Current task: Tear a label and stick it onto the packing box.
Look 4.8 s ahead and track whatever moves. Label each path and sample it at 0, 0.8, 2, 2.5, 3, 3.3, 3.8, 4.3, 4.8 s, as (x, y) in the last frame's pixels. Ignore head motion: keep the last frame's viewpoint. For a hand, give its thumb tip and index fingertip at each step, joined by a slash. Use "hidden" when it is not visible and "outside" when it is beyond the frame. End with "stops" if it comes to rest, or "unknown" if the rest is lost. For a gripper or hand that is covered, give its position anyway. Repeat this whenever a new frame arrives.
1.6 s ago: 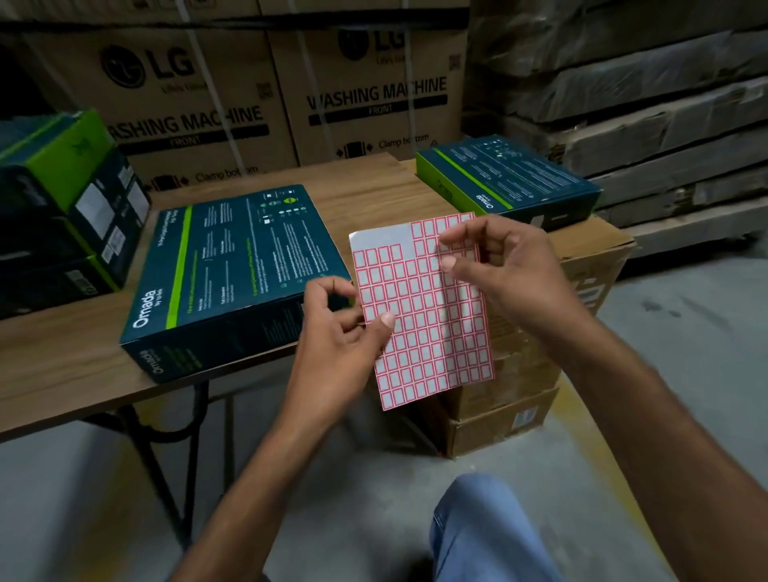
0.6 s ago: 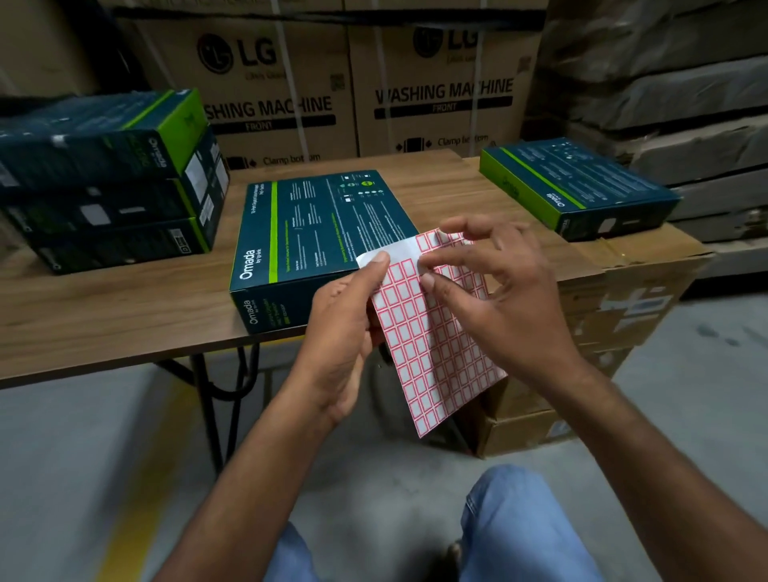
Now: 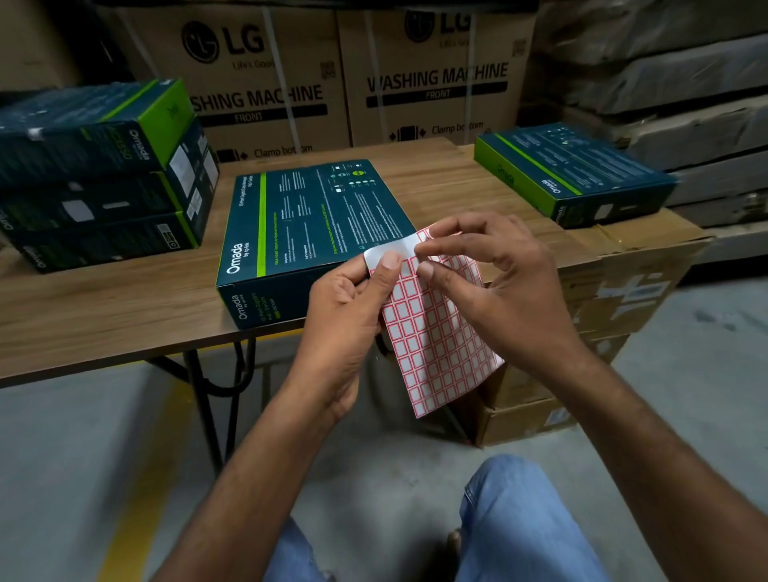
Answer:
sheet of red-bordered labels: (434, 326) (435, 328) (507, 262) (528, 231) (517, 243) stops
small red-bordered label: hidden hidden (547, 213) (572, 216) (550, 217) (500, 220) (349, 268) (341, 272) (334, 270)
left hand: (396, 258)/(415, 251) (400, 257)/(418, 256) (459, 223)/(467, 222) (476, 212)/(466, 194) (475, 189)/(464, 151) (391, 201)/(386, 164) (301, 263)/(299, 240) (310, 275)/(306, 257) (312, 274)/(306, 258)
right hand: (427, 266)/(426, 246) (430, 268)/(429, 247) (548, 211)/(552, 207) (575, 217)/(580, 213) (553, 219)/(560, 214) (498, 223)/(503, 219) (357, 269)/(358, 265) (349, 273)/(349, 264) (342, 270)/(344, 263)

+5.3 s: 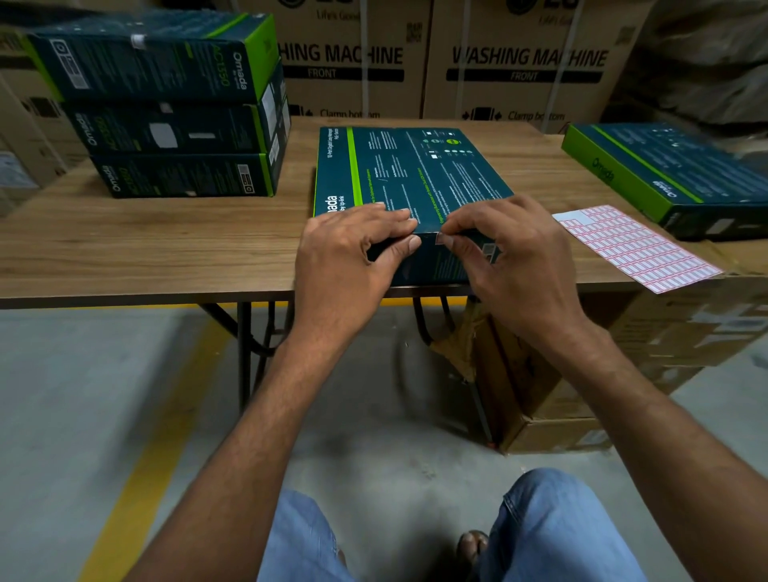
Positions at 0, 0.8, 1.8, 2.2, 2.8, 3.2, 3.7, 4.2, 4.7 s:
left hand: (415, 240)/(409, 220) (414, 239)/(409, 219) (413, 236)/(408, 218) (413, 236)/(407, 217) (415, 237)/(407, 217) (413, 240)/(407, 216) (408, 242)/(403, 218) (406, 246)/(398, 217) (389, 246)/(377, 210)
right hand: (452, 238)/(454, 227) (451, 237)/(453, 227) (446, 231)/(448, 222) (441, 228)/(448, 195) (444, 235)/(439, 218) (446, 237)/(442, 220) (445, 236)/(439, 218) (444, 258)/(437, 211) (478, 238)/(476, 212)

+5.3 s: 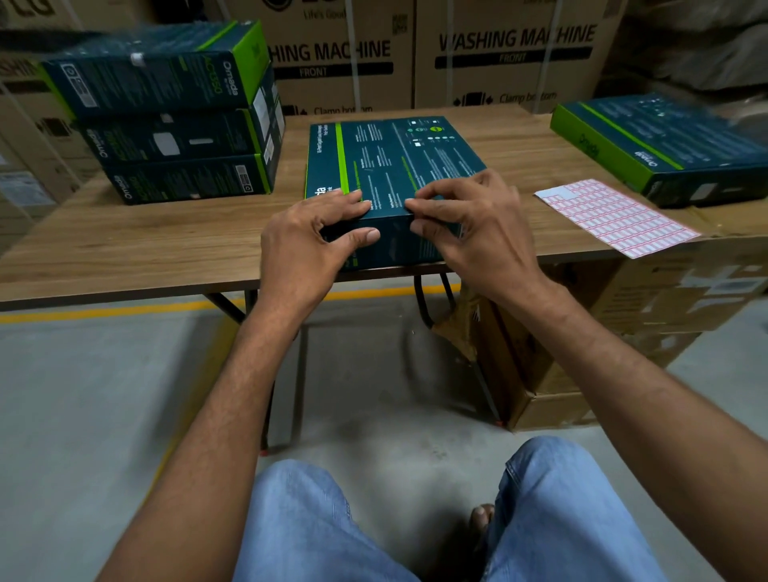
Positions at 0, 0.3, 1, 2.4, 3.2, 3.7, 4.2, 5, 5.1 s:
teal Omada product box: (394, 176) (398, 179) (398, 134) (417, 56) (438, 88) (422, 128) (423, 199) (410, 36) (409, 23)
left hand: (376, 232)/(363, 199) (369, 237)/(366, 200) (336, 197)/(303, 179) outside (252, 39)/(254, 31) (283, 144)/(273, 73) (335, 268)/(337, 210) (313, 63)/outside (310, 47)/outside
right hand: (417, 222)/(410, 201) (453, 215)/(457, 182) (468, 183)/(493, 146) (471, 95)/outside outside/(623, 2) (531, 165)/(571, 97) (489, 268)/(508, 197) (486, 122)/(561, 2) (484, 116)/(562, 11)

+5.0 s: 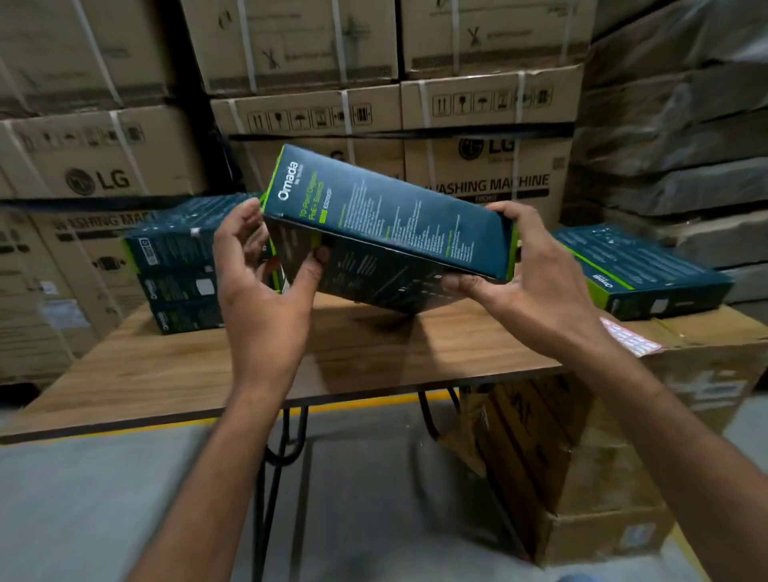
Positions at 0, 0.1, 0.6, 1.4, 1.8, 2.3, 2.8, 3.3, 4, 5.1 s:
teal Omada product box: (390, 234) (389, 227) (396, 232) (399, 241) (399, 241) (400, 245) (396, 250) (399, 248) (424, 295) (387, 291)
left hand: (325, 253)/(261, 209) (323, 243)/(265, 192) (323, 230)/(303, 159) (342, 217)/(337, 178) (347, 227)/(346, 197) (349, 201)/(347, 174) (357, 168)/(354, 151) (381, 189)/(364, 127) (382, 323)/(380, 251) (381, 310)/(381, 293)
right hand: (448, 283)/(489, 209) (446, 280)/(491, 214) (458, 243)/(499, 167) (455, 203)/(460, 164) (453, 210)/(452, 189) (459, 192)/(462, 157) (438, 166)/(439, 140) (449, 180)/(454, 153) (460, 322)/(474, 246) (419, 304)/(432, 337)

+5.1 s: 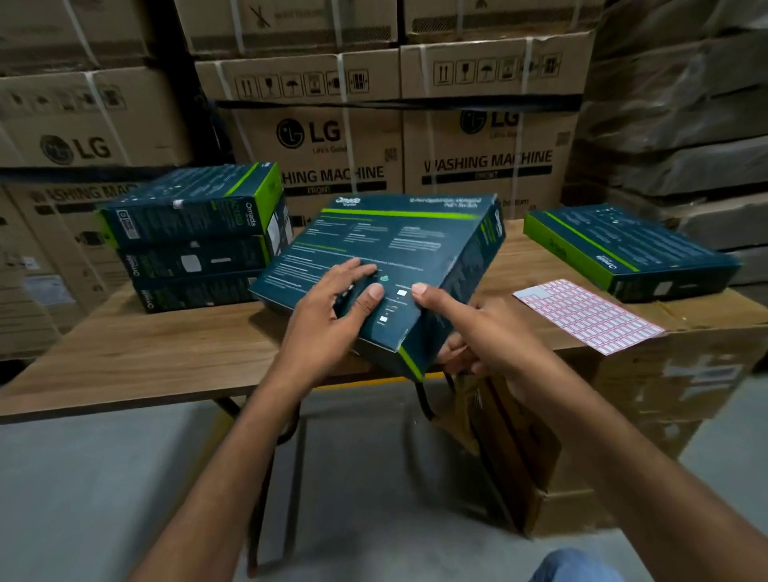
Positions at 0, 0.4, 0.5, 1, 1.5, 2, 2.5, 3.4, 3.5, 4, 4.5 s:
sheet of red-bordered labels: (586, 314) (586, 314) (586, 314) (586, 314) (586, 314) (586, 314) (586, 314) (601, 316) (598, 319) (591, 324) (593, 324)
teal Omada product box: (384, 270) (381, 314) (380, 314) (397, 309) (393, 302) (393, 302) (374, 307) stops
left hand: (378, 290)/(378, 272) (386, 325)/(389, 315) (418, 346)/(401, 317) (378, 374)/(392, 324) (377, 361)/(375, 322) (375, 358)/(372, 320) (487, 300)/(487, 292) (568, 295)/(562, 298) (560, 299)/(555, 304) (554, 304)/(531, 292) (556, 304)/(525, 278)
right hand: (419, 285)/(432, 320) (423, 338)/(447, 371) (444, 322)/(463, 329) (453, 346)/(446, 326) (437, 342)/(434, 320) (436, 348)/(431, 321) (538, 317)/(535, 303) (559, 283)/(551, 281) (551, 289)/(546, 286) (538, 294)/(531, 290) (534, 295)/(534, 293)

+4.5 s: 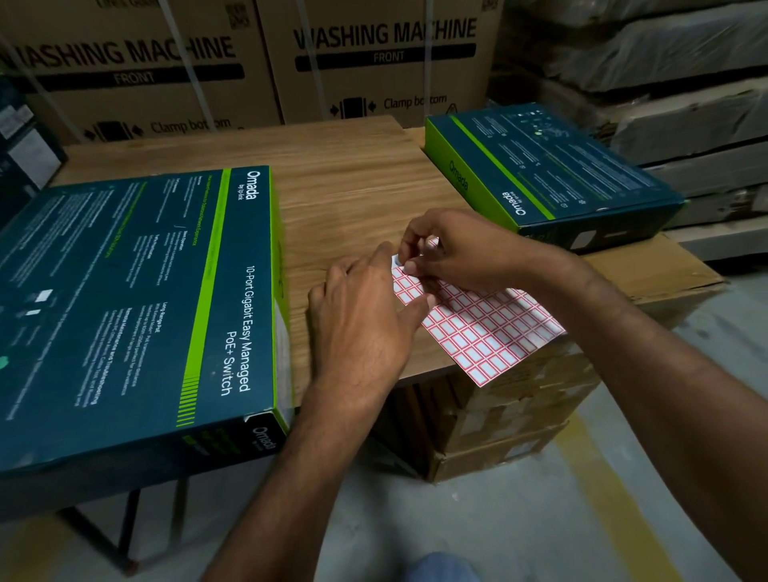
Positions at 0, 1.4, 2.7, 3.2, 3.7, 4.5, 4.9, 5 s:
sheet of red-bordered labels: (478, 319) (482, 326) (513, 377) (485, 395) (330, 577) outside outside outside
left hand: (429, 286)/(389, 241) (434, 298)/(390, 241) (465, 355)/(412, 269) (422, 346)/(383, 262) (167, 570)/(145, 449) unknown
right hand: (406, 265)/(406, 262) (417, 270)/(406, 268) (543, 366)/(580, 315) (550, 385)/(597, 301) (326, 493)/(319, 463) unknown

